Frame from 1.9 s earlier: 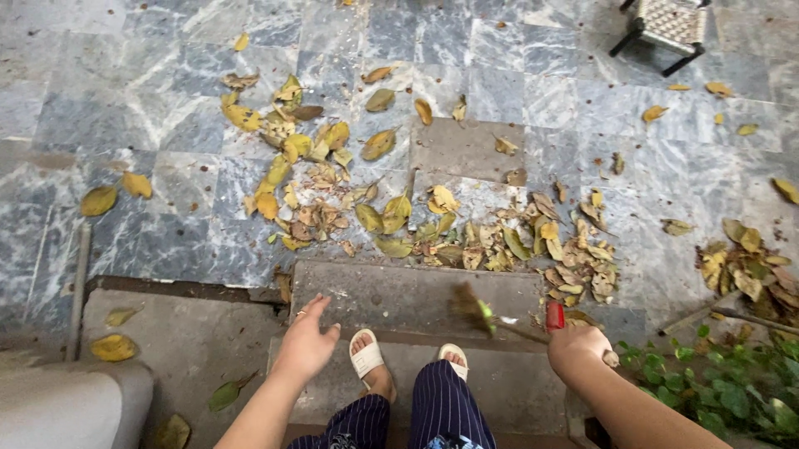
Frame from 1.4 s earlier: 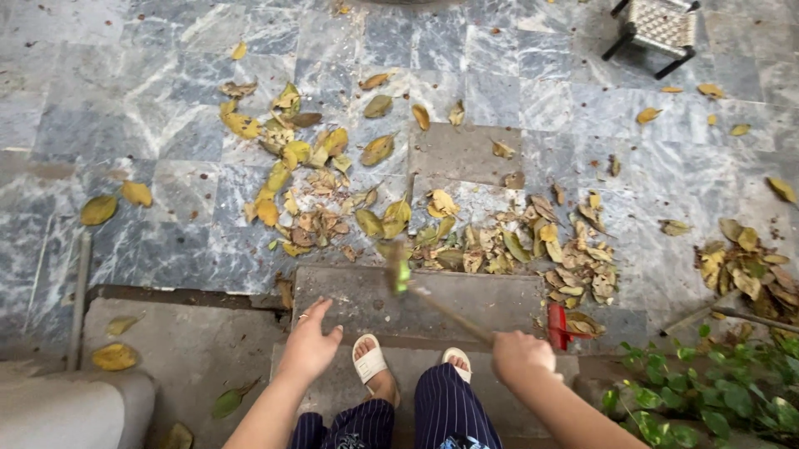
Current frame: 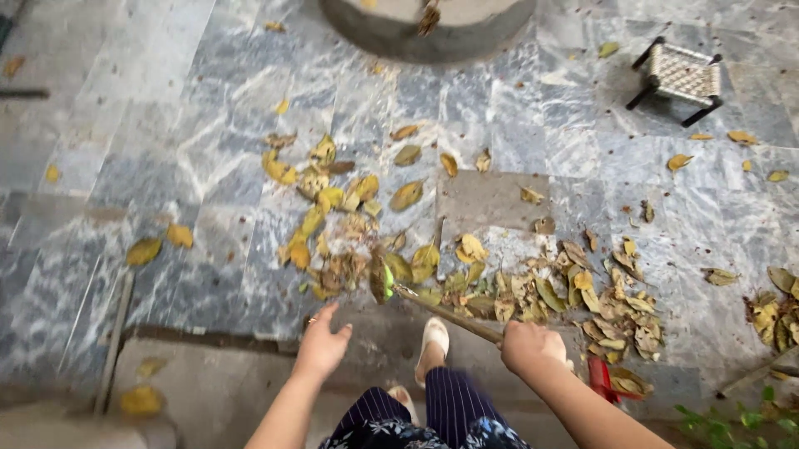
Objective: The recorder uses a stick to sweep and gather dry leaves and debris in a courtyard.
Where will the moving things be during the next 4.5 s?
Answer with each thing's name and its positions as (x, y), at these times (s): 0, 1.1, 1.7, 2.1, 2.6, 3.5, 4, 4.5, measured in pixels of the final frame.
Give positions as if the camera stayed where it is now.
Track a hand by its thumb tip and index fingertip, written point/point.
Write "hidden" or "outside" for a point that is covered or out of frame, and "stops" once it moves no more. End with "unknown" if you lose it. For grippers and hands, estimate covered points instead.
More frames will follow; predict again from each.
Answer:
wooden-handled broom with green head: (437, 309) (553, 226) (619, 325) (597, 357) (636, 288) (721, 333) (733, 357) (634, 280)
left hand: (348, 326)/(333, 302) (543, 303)/(542, 307) (559, 299)/(564, 308) (560, 346)/(558, 343) (589, 322)/(589, 324) (695, 334)/(684, 342) (680, 328)/(682, 336) (582, 258)/(579, 260)
right hand: (501, 347)/(515, 342) (554, 296)/(555, 301) (726, 443)/outside outside outside outside outside outside

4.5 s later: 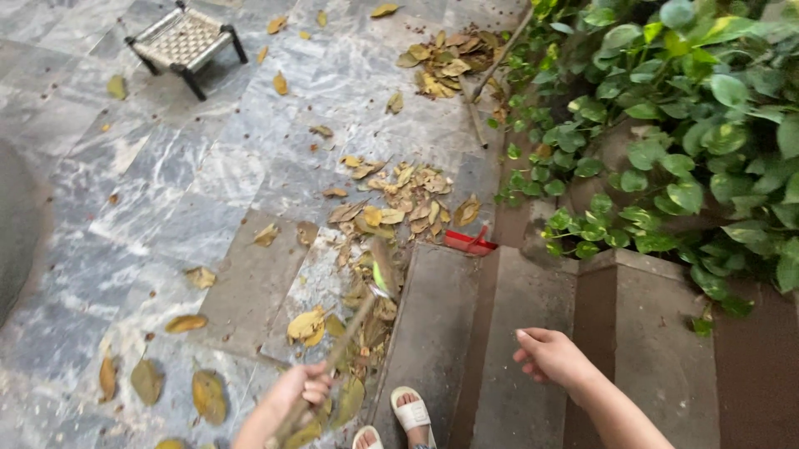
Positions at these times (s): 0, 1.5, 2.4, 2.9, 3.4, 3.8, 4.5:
wooden-handled broom with green head: (357, 319) outside (252, 390) (271, 410) (337, 386) (365, 307) (410, 199)
pile of dry leaves: (399, 206) (399, 206) (399, 206) (399, 206) (399, 206) (399, 206) (387, 191)
left hand: (321, 367)/(322, 374) outside (277, 419)/(303, 418) (305, 419)/(308, 411) (295, 431)/(292, 420) (295, 401)/(288, 394) (293, 381)/(283, 378)
right hand: (521, 334)/(517, 335) (406, 335)/(408, 337) outside (323, 419)/(342, 421) (383, 344)/(384, 336) (404, 269)/(405, 261) (440, 181)/(452, 178)

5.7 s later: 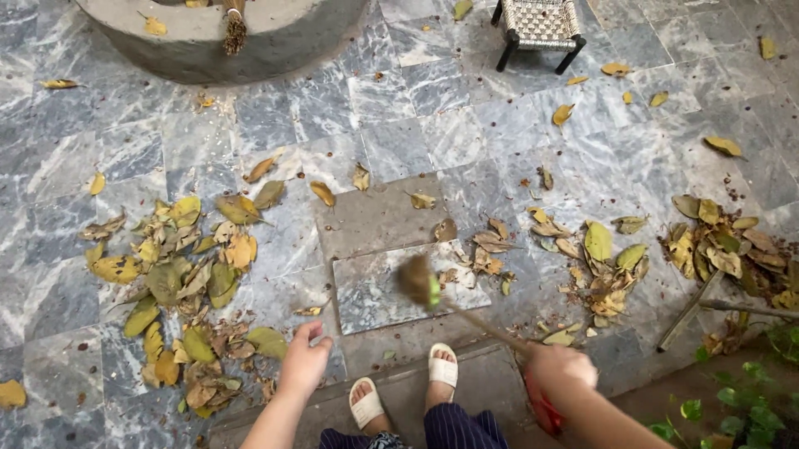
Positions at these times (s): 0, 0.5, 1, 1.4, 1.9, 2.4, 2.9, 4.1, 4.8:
wooden-handled broom with green head: (472, 319) (509, 293) (479, 291) (512, 302) (376, 358) (408, 361) (555, 336) (432, 348) hidden
pile of dry leaves: (589, 259) (589, 259) (589, 259) (566, 267) (571, 259) stops
left hand: (327, 338)/(318, 323) (358, 319)/(345, 304) (333, 337)/(320, 323) (319, 356)/(307, 341) (290, 395)/(278, 381) (296, 410)/(283, 398) (369, 364)/(356, 351) (384, 358)/(371, 342) (399, 355)/(385, 342)
right hand: (541, 356)/(536, 356) (579, 342)/(583, 344) (543, 326)/(544, 321) (583, 335)/(586, 338) (456, 357)/(448, 351) (459, 351)/(462, 344) (605, 351)/(609, 339) (495, 341)/(493, 335) (593, 297)/(597, 289)

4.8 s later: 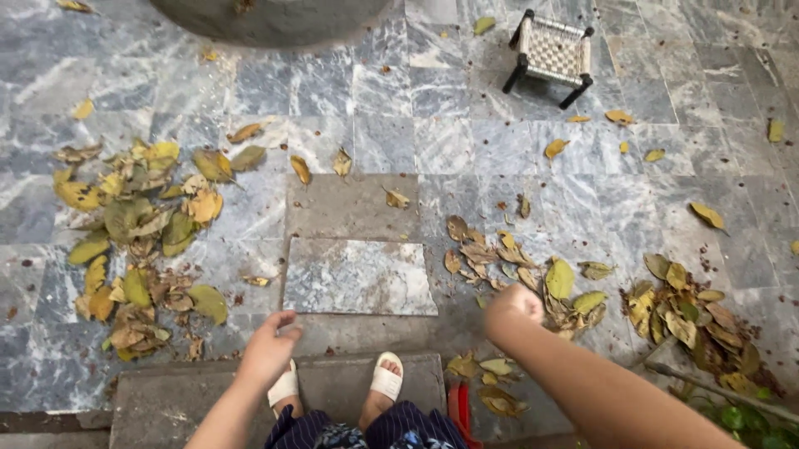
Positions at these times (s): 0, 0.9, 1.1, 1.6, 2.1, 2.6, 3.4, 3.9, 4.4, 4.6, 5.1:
wooden-handled broom with green head: hidden (327, 303) (267, 307) (132, 320) (9, 289) outside outside outside outside outside outside
left hand: (297, 329)/(291, 315) (191, 387)/(178, 374) (135, 409)/(121, 398) outside outside outside outside outside outside outside outside
right hand: (509, 316)/(516, 309) (389, 279)/(392, 277) (332, 276)/(335, 271) (192, 263)/(200, 252) (67, 223)/(74, 201) (21, 180)/(28, 167) outside outside outside outside outside

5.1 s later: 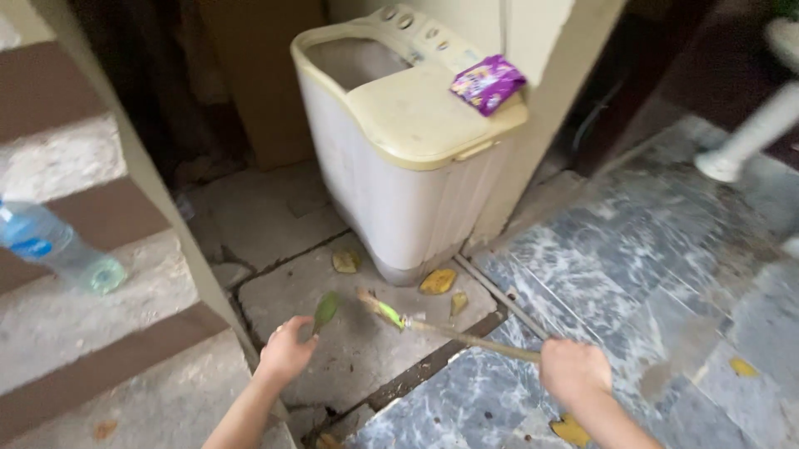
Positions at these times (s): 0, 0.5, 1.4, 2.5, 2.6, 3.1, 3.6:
wooden-handled broom with green head: (456, 334) (408, 241) (333, 140) (312, 113) (300, 111) (286, 133) (239, 130)
left hand: (315, 339)/(307, 319) (311, 280)/(298, 266) (265, 184)/(254, 180) (290, 183)/(274, 186) (286, 178)/(271, 181) (271, 178)/(256, 185) (245, 206)/(229, 215)
right hand: (547, 364)/(559, 361) (479, 256)/(481, 260) (361, 144)/(364, 147) (334, 89)/(337, 94) (326, 92)/(328, 96) (294, 105)/(299, 106) (240, 83)/(242, 83)

